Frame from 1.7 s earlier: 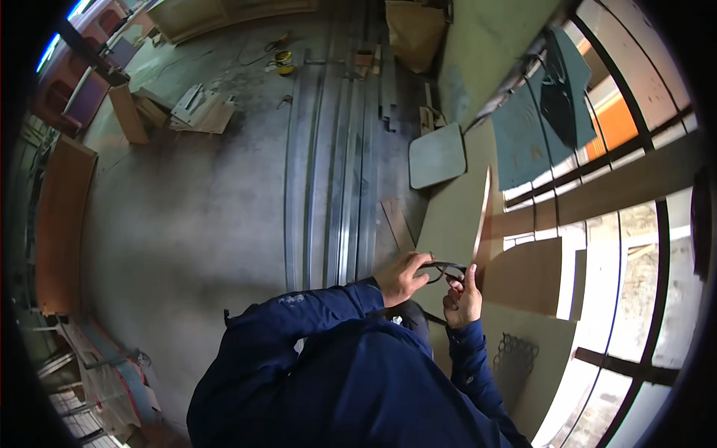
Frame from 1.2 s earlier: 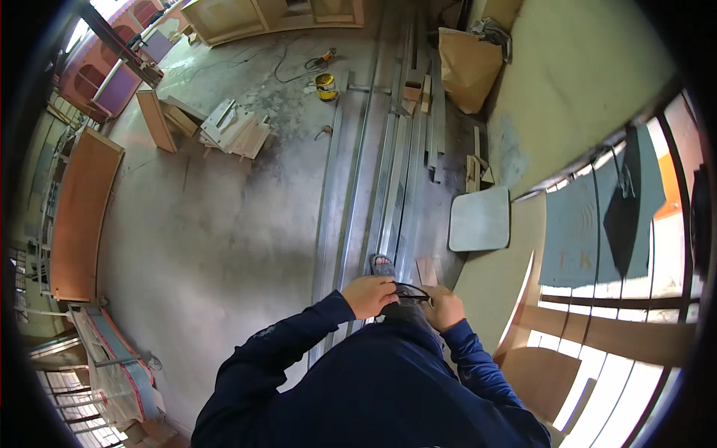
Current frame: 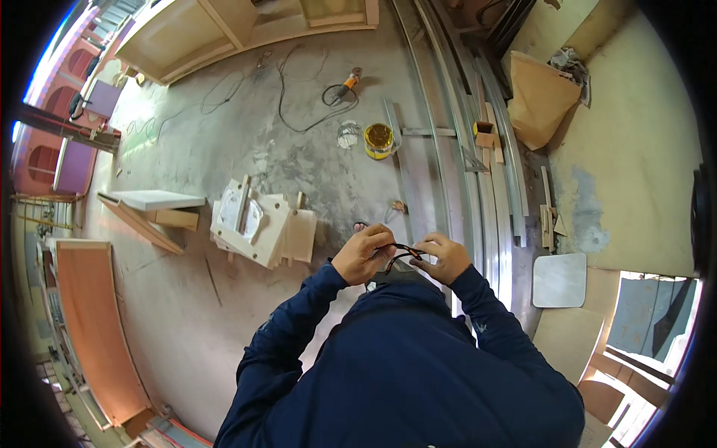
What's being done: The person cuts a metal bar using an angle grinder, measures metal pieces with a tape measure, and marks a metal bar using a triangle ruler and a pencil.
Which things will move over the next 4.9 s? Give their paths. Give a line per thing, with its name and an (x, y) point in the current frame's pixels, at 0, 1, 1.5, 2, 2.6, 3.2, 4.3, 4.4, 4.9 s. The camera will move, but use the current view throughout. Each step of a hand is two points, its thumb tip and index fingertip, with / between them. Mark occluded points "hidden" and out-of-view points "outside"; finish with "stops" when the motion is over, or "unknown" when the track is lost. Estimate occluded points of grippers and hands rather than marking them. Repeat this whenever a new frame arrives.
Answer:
yellow-labelled paint can: (380, 141) (380, 141) (380, 141) (380, 141) (359, 150) (347, 141) hidden hidden hidden
black-framed safety glasses: (402, 253) outside hidden hidden hidden hidden hidden hidden hidden
left hand: (393, 250)/(392, 246) outside unknown
right hand: (415, 261)/(417, 246) outside outside unknown

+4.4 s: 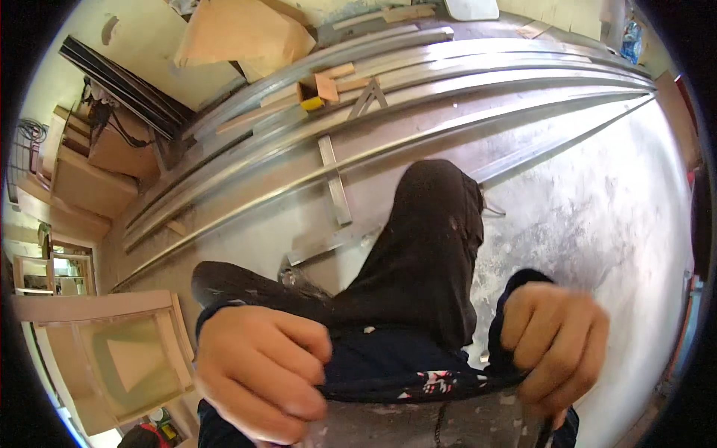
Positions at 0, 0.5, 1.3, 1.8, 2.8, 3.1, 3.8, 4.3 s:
orange and black angle grinder: (265, 324) (265, 324) (265, 324) (240, 329) hidden hidden hidden (514, 282)
left hand: outside/(292, 437) (147, 443)/(167, 443) (243, 414)/(276, 399) (233, 336)/(232, 333) (294, 391)/(295, 391) (299, 389)/(300, 389) (289, 376)/(290, 375) (276, 354)/(276, 354)
right hand: (552, 424)/(545, 409) (617, 344)/(619, 348) (363, 254)/(352, 250) (341, 182)/(345, 171) (379, 198)/(372, 181) (523, 347)/(525, 343) (488, 378)/(493, 373) (505, 274)/(509, 266)

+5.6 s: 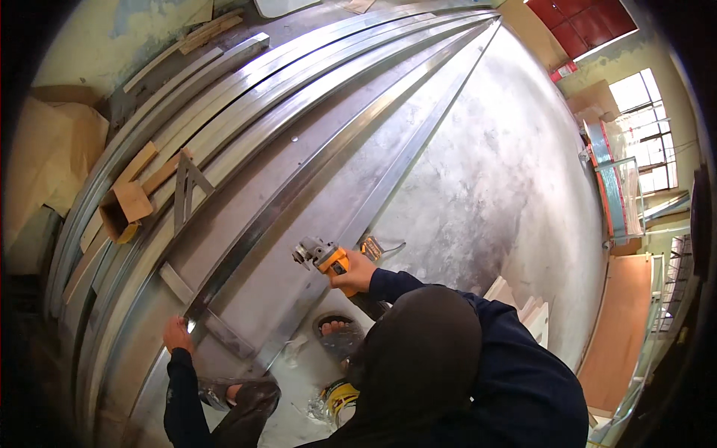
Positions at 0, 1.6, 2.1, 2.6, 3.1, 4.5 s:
orange and black angle grinder: (336, 267) (331, 238) (336, 226) stops
long rectangular steel bar: (282, 196) (272, 225) (284, 220) stops
left hand: (184, 318)/(182, 318) (376, 288)/(354, 274) (194, 303)/(202, 320) stops
right hand: (333, 282)/(333, 262) (322, 246)/(325, 232) (324, 236)/(325, 206) stops

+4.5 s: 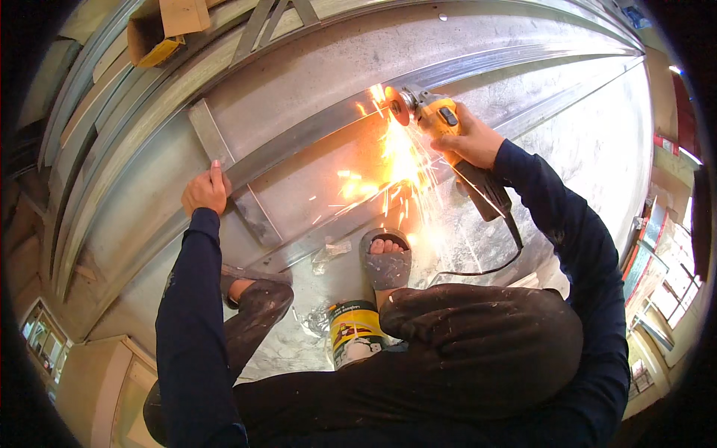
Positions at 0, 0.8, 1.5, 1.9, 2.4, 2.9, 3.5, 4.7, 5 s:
orange and black angle grinder: (449, 142) (452, 142) (451, 138) (449, 134) (449, 134) (449, 134) (447, 130) stops
right hand: (433, 143)/(443, 110) (436, 134)/(451, 108) (434, 134)/(445, 105) (431, 129)/(441, 100) (432, 129)/(443, 100) (430, 129)/(438, 99) (428, 124)/(435, 97) stops

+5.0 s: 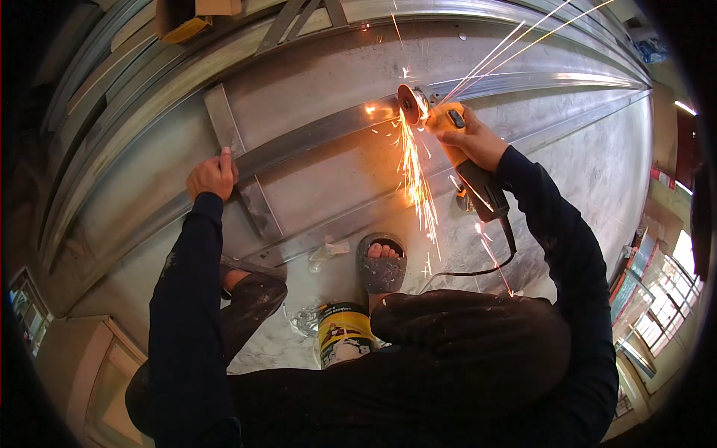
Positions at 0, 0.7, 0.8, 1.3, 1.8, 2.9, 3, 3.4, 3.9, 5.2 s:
orange and black angle grinder: (456, 141) (454, 140) (453, 142) (454, 142) (453, 135) (472, 163) (470, 171) (464, 170) (466, 166) (463, 160)
long rectangular steel bar: (387, 108) (386, 108) (384, 108) (386, 109) (382, 109) (404, 116) (404, 117) (398, 119) stops
left hand: (228, 149)/(229, 174) (226, 149)/(226, 172) (226, 150)/(224, 172) (228, 149)/(227, 171) (227, 150)/(227, 176) (249, 191)/(220, 189) (250, 189)/(221, 186) (251, 190)/(225, 187) stops
right hand: (439, 135)/(445, 111) (435, 133)/(447, 110) (436, 138)/(450, 116) (438, 135)/(449, 112) (436, 127)/(448, 105) (465, 149)/(472, 124) (464, 156)/(471, 131) (458, 156)/(465, 133) (456, 152)/(465, 129) (453, 148)/(458, 126)

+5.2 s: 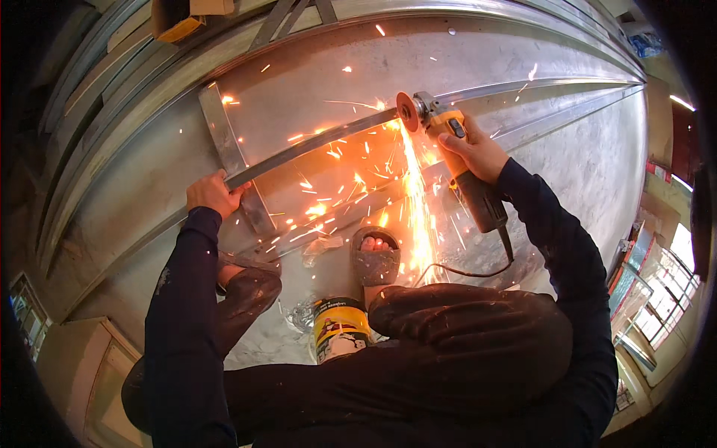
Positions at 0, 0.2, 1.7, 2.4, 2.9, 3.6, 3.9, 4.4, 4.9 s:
long rectangular steel bar: (387, 115) (386, 114) (393, 87) (388, 100) (389, 99) (385, 102) stops
left hand: (247, 185)/(223, 185) (246, 185)/(222, 183) (225, 168)/(193, 146) (242, 180)/(206, 175) stops

